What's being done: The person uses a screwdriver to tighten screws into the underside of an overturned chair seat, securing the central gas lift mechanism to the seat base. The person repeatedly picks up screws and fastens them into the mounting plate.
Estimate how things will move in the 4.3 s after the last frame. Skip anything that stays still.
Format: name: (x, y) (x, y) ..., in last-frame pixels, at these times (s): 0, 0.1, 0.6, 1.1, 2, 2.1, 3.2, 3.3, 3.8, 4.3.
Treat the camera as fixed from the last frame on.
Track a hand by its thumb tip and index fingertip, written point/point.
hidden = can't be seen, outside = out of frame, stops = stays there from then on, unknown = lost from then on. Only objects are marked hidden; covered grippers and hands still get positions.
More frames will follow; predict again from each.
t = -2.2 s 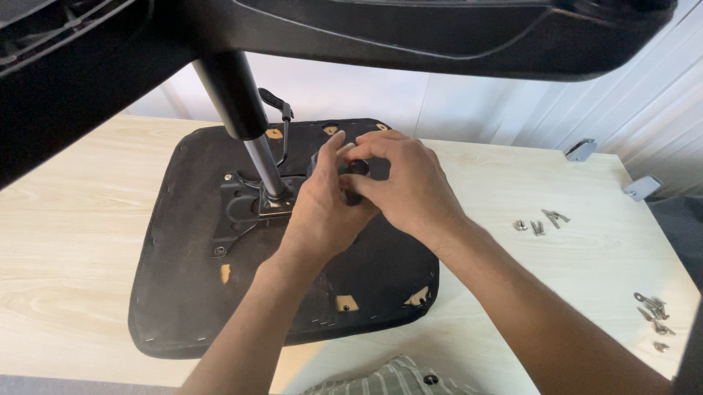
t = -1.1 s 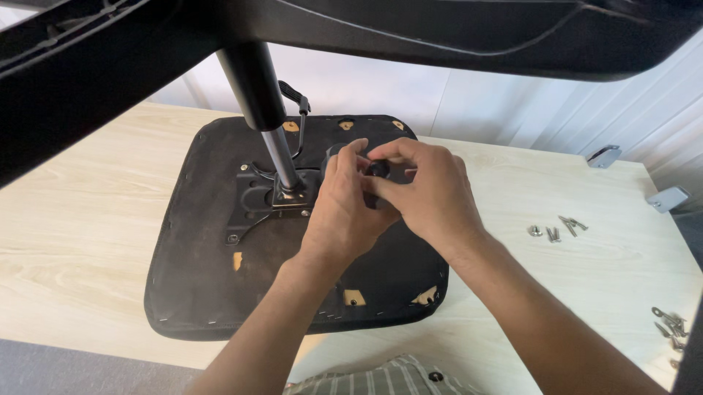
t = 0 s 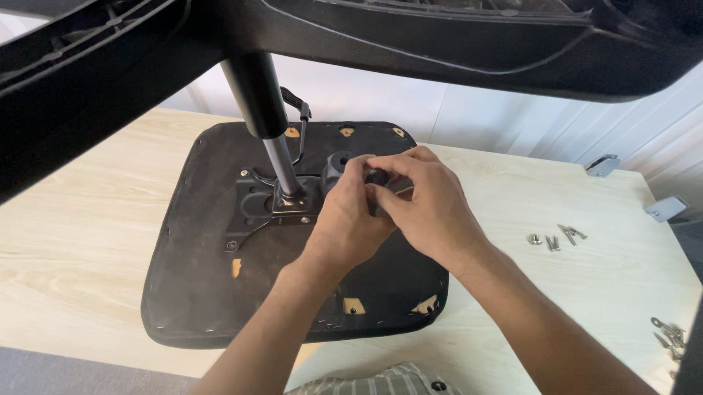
black-handled screwdriver: (375, 184) (375, 186) (389, 184) (376, 183) (384, 179) (383, 174) (365, 177) (369, 177) (370, 185) (370, 175)
left hand: (400, 210)/(378, 162) (388, 208)/(361, 160) (401, 211)/(379, 151) (383, 201)/(362, 147) (388, 200)/(362, 148) (387, 193)/(364, 146) (384, 201)/(361, 154) (382, 202)/(361, 152) (379, 208)/(367, 161) (370, 202)/(371, 164)
right hand: (374, 191)/(368, 164) (363, 196)/(379, 184) (378, 187)/(378, 167) (378, 192)/(372, 162) (359, 184)/(379, 173) (359, 184)/(375, 166) (345, 182)/(356, 167) (345, 182)/(368, 170) (370, 192)/(364, 172) (352, 180)/(380, 170)

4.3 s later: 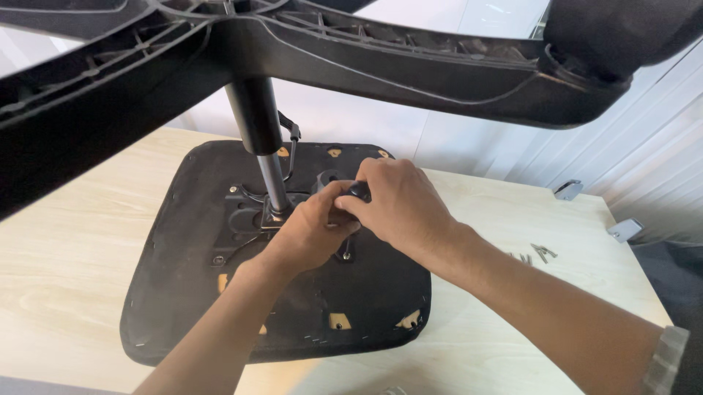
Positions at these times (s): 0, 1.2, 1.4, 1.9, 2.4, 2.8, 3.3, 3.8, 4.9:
black-handled screwdriver: (357, 197) (359, 209) (362, 213) (372, 204) (369, 213) (343, 215) (344, 219) (339, 200) (345, 202)
silver screw: (347, 256) (346, 257) (349, 258) (360, 261) (357, 261) (353, 264) (357, 269) hidden hidden
left hand: (358, 224)/(358, 187) (373, 218)/(364, 181) (365, 216)/(361, 166) (391, 222)/(371, 182) (381, 224)/(375, 179) (365, 224)/(346, 213) (361, 222)/(347, 212) (362, 228)/(345, 202) (376, 225)/(356, 200)
right hand: (340, 202)/(367, 193) (350, 186)/(382, 192) (358, 183)/(394, 193) (366, 198)/(391, 186) (361, 207)/(386, 176) (336, 210)/(361, 195) (335, 206)/(363, 195) (332, 202)/(348, 198) (333, 205)/(351, 199)

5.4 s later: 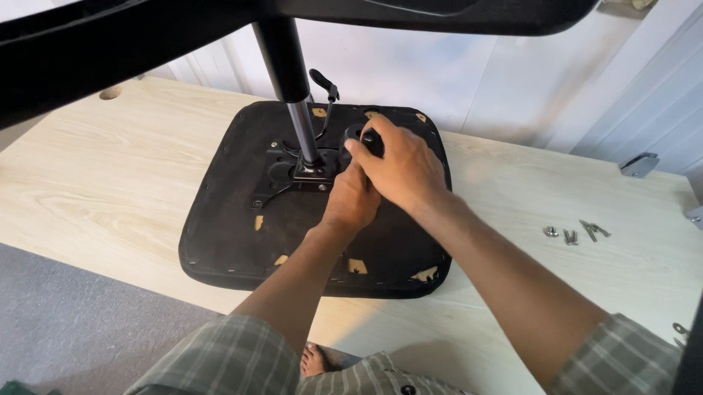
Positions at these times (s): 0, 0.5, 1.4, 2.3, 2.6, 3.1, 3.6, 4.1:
left hand: (379, 174)/(370, 158) (384, 170)/(364, 157) (388, 165)/(373, 131) (392, 170)/(386, 147) (383, 159)/(366, 133) (390, 169)/(369, 133) (380, 177)/(375, 148) (388, 179)/(376, 136)
right hand: (355, 148)/(371, 137) (350, 154)/(363, 140) (357, 155)/(361, 128) (362, 155)/(356, 127) (358, 149)/(363, 131) (370, 163)/(362, 142) (368, 162)/(376, 151) (358, 153)/(367, 134)

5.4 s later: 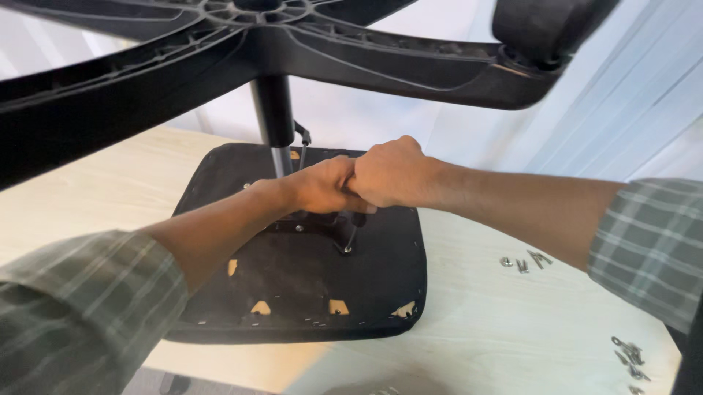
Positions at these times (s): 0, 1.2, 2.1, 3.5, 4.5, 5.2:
black-handled screwdriver: (357, 216) (418, 284) (488, 275) (584, 271) (547, 294) (507, 293)
silver screw: (504, 261) (504, 261) (504, 261) hidden (526, 241) (479, 239)
silver screw: (510, 262) (510, 262) (510, 262) (510, 262) hidden (462, 238)
left hand: (373, 214)/(378, 192) (421, 305)/(411, 292) (475, 302)/(460, 286) (505, 264)/(500, 247) (526, 246)/(519, 245) (488, 240)/(480, 237)
right hand: (353, 187)/(374, 190) (413, 294)/(425, 266) (493, 273)/(497, 259) (579, 257)/(587, 252) (552, 244)/(544, 253) (484, 235)/(474, 236)

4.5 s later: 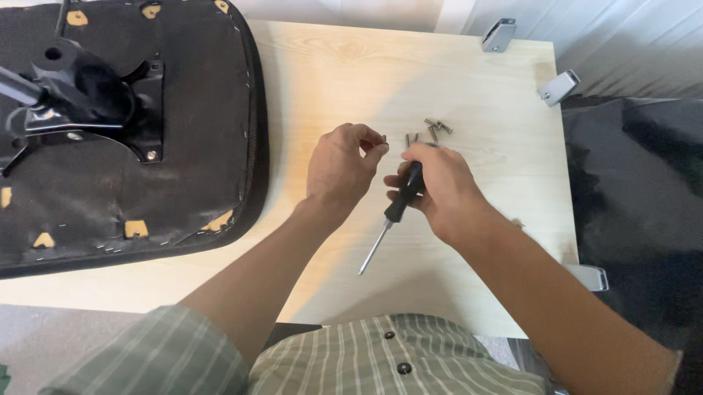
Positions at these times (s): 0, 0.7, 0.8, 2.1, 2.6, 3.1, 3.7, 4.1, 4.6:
black-handled screwdriver: (398, 206) (334, 220) (312, 224) (145, 235) (88, 143) (74, 176) (107, 158) (100, 139) (57, 109)
black office chair with seat and wheeled base: (60, 134) (60, 134) (60, 134) (60, 134) (60, 134) (60, 134) (56, 138) (54, 138) (27, 142)
silver screw: (383, 140) (259, 186) (226, 193) hidden hidden outside outside stops
silver screw: hidden (295, 149) (276, 147) hidden hidden hidden (71, 198) stops
left hand: (382, 148)/(379, 146) (282, 169)/(277, 163) (259, 177)/(255, 166) outside outside (41, 204)/(34, 196) outside outside outside
right hand: (408, 144)/(404, 155) (298, 153)/(295, 152) (276, 156)/(274, 156) (62, 181)/(90, 185) outside/(7, 73) (56, 194)/(65, 179) outside outside outside

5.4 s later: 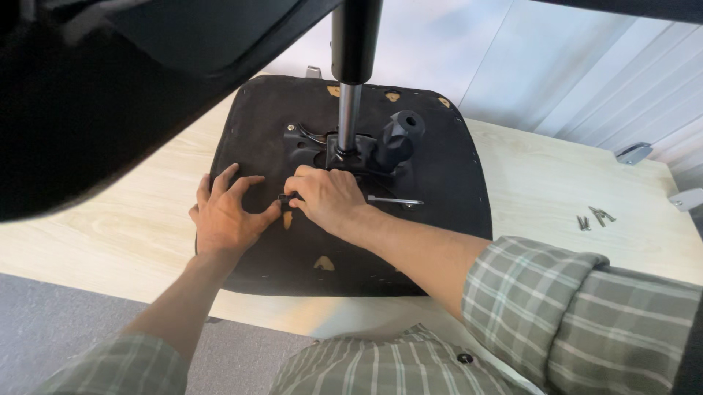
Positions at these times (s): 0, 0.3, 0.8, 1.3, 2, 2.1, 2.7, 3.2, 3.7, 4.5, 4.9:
black-handled screwdriver: (365, 197) (363, 188) (375, 183) (351, 191) (362, 234) (365, 234) (385, 235) (363, 295) (346, 299) (340, 294) (339, 293)
black office chair with seat and wheeled base: (346, 173) (346, 173) (346, 173) (344, 172) (354, 193) (353, 193) (347, 189) stops
left hand: (278, 211)/(257, 179) (279, 207)/(229, 171) (288, 201)/(237, 176) (285, 202)/(211, 168) (310, 240)/(229, 237) (308, 250)/(228, 238) (305, 276)/(274, 258) (343, 261)/(347, 272) (330, 294)/(305, 255) (334, 296)/(318, 254) (336, 301)/(321, 254)
right hand: (289, 202)/(292, 191) (287, 204)/(296, 194) (299, 199)/(309, 182) (334, 197)/(341, 187) (350, 238)/(358, 230) (353, 239)/(359, 231) (413, 185)/(408, 195) (375, 316)/(381, 295) (344, 310)/(350, 285) (341, 314)/(347, 286) (337, 309)/(346, 285)

